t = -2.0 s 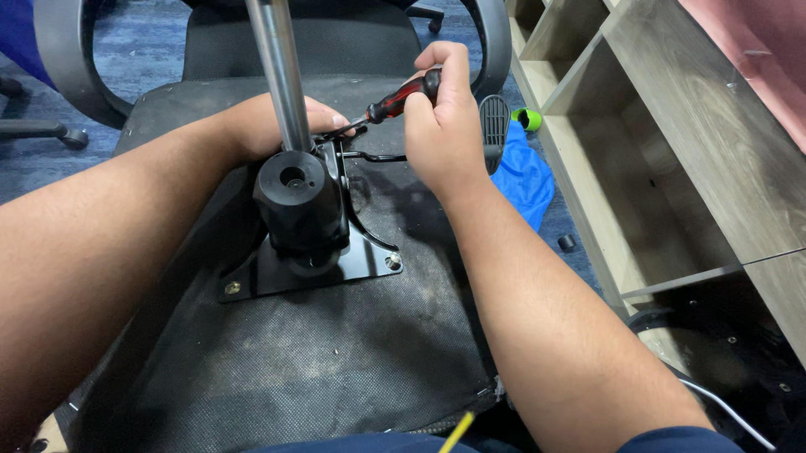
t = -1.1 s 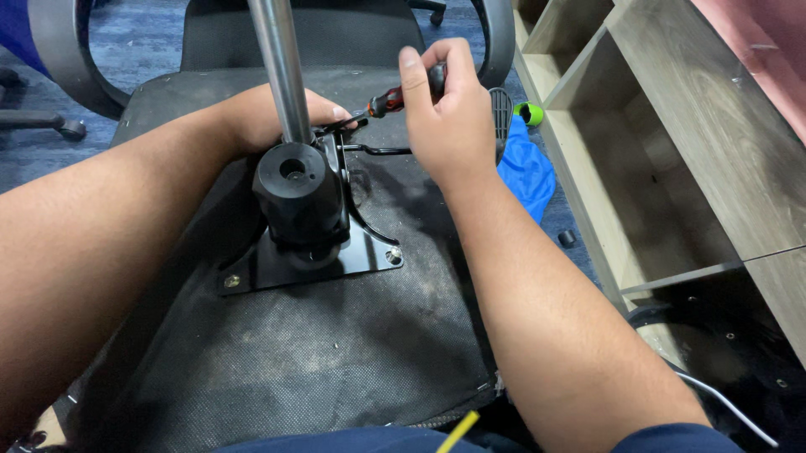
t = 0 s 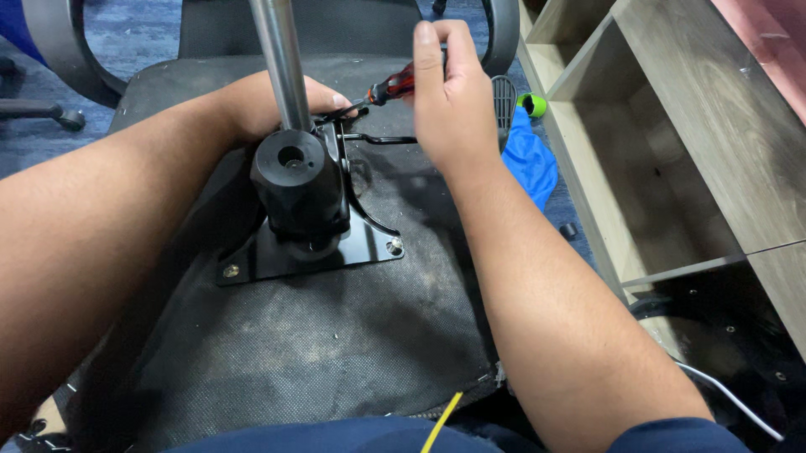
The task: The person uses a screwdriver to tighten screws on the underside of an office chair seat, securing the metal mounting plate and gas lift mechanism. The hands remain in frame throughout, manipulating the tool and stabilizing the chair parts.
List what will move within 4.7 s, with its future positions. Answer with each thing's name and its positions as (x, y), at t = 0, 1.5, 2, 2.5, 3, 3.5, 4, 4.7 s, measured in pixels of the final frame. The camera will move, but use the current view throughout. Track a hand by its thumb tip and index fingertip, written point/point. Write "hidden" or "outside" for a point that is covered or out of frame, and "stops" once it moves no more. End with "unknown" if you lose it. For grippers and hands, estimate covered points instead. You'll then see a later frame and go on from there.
right hand: (424, 36)/(418, 44) (419, 51)/(427, 57) (418, 54)/(437, 44) (421, 51)/(437, 33) (411, 50)/(426, 49) (416, 54)/(431, 67) (413, 55)/(423, 63) (416, 52)/(433, 51)

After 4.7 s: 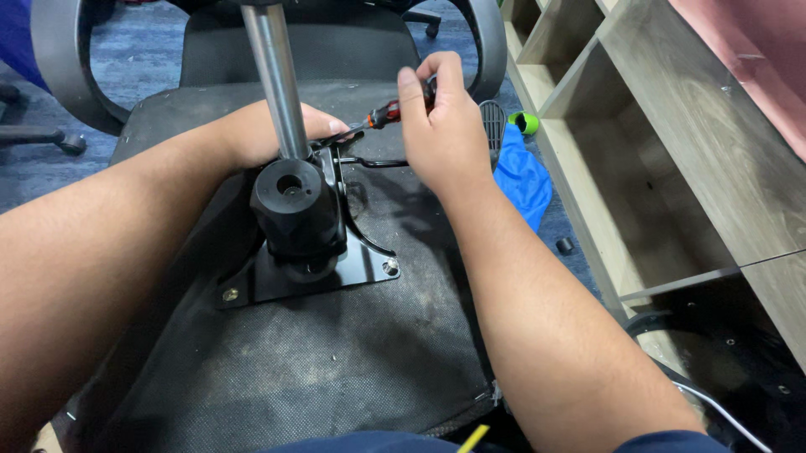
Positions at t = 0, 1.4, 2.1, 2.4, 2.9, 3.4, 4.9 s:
right hand: (409, 77)/(425, 75) (411, 90)/(418, 64) (407, 85)/(420, 85) (409, 83)/(422, 90) (395, 76)/(417, 57) (395, 91)/(415, 66) (393, 88)/(415, 65)

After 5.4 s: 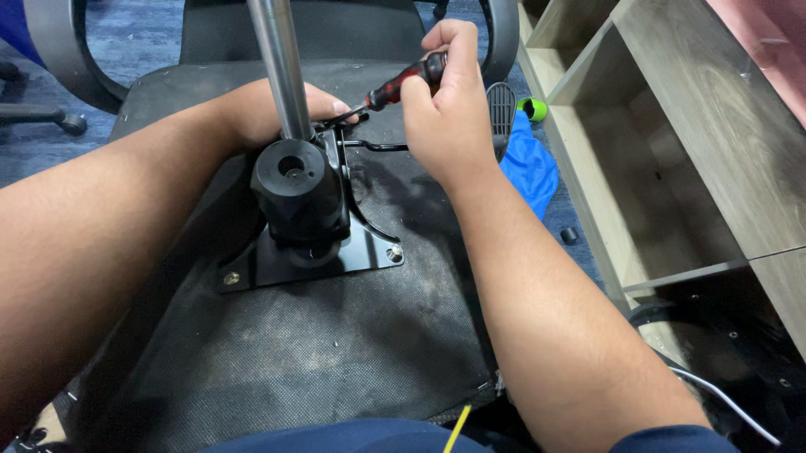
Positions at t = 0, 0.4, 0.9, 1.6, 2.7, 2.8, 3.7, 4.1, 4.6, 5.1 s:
right hand: (414, 57)/(429, 39) (411, 54)/(426, 37) (411, 61)/(429, 31) (410, 67)/(431, 39) (416, 62)/(426, 56) (416, 55)/(426, 30) (411, 70)/(427, 46) (408, 65)/(421, 45) (421, 67)/(422, 40) (406, 70)/(419, 46)

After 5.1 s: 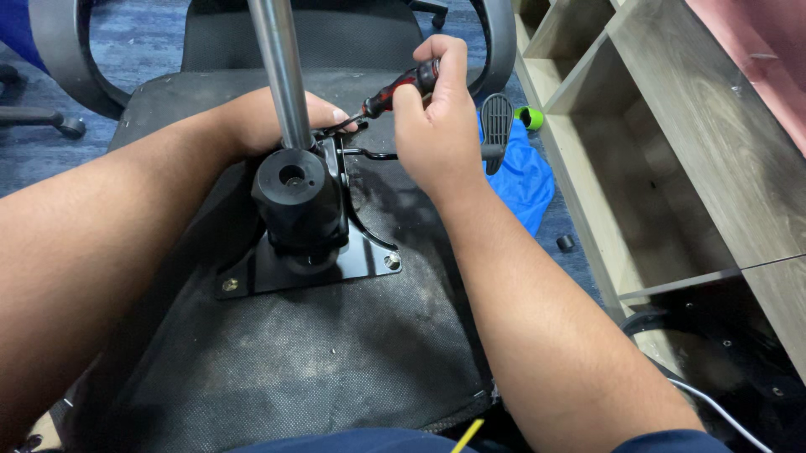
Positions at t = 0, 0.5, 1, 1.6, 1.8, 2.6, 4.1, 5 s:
right hand: (407, 80)/(419, 56) (406, 68)/(418, 82) (405, 70)/(408, 64) (402, 77)/(417, 62) (407, 74)/(417, 73) (402, 71)/(414, 77) (409, 73)/(419, 73) (406, 69)/(419, 80)

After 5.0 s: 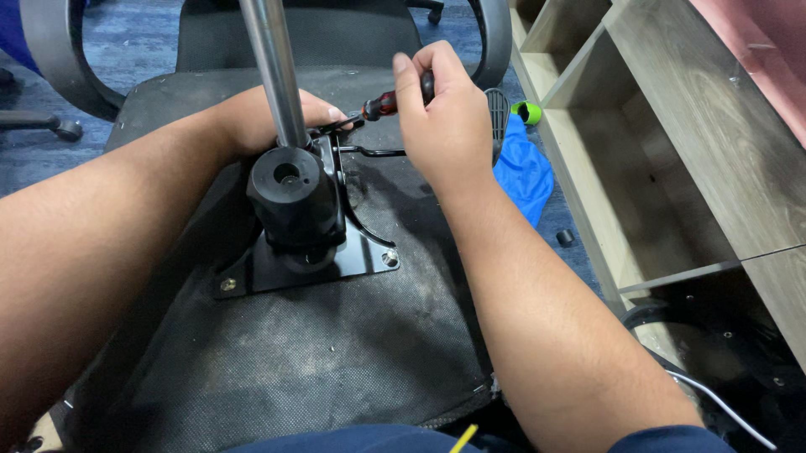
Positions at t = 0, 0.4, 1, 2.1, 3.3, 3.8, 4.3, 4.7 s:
left hand: (338, 114)/(343, 134) (338, 111)/(345, 129) (341, 114)/(349, 128) (338, 114)/(346, 133) (336, 114)/(347, 131) (339, 117)/(349, 132) (326, 101)/(336, 103) (323, 105)/(336, 118)
right hand: (402, 67)/(416, 79) (405, 65)/(416, 75) (406, 70)/(419, 59) (410, 73)/(419, 54) (411, 66)/(419, 55) (392, 75)/(412, 51) (394, 64)/(402, 66) (397, 66)/(401, 71)

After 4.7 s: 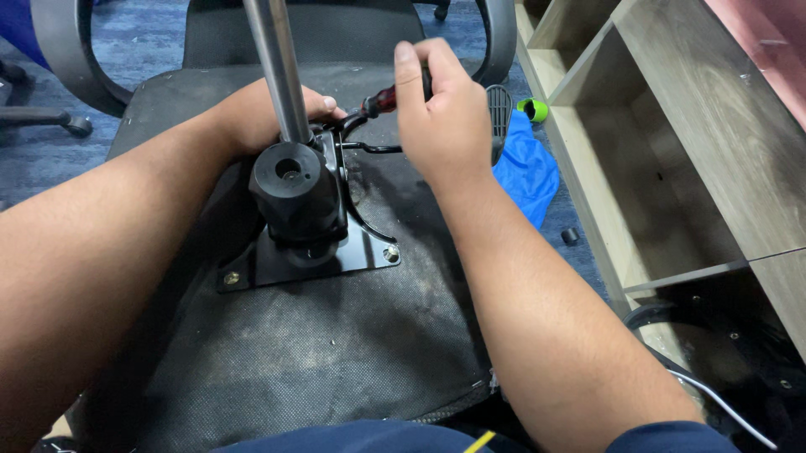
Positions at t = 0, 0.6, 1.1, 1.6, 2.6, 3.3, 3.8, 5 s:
red and black screwdriver: (380, 102) (379, 97) (381, 98) (382, 98) (379, 93) (387, 95) (415, 86) (407, 90)
left hand: (329, 101)/(341, 113) (327, 101)/(341, 114) (330, 104)/(342, 109) (331, 103)/(343, 111) (332, 103)/(343, 110) (333, 101)/(347, 109) (335, 107)/(347, 109) (333, 128)/(369, 107)
right hand: (403, 61)/(407, 67) (404, 71)/(411, 55) (402, 60)/(408, 74) (408, 55)/(410, 67) (402, 75)/(405, 40) (414, 66)/(422, 49) (442, 46)/(457, 55) (424, 56)/(439, 57)

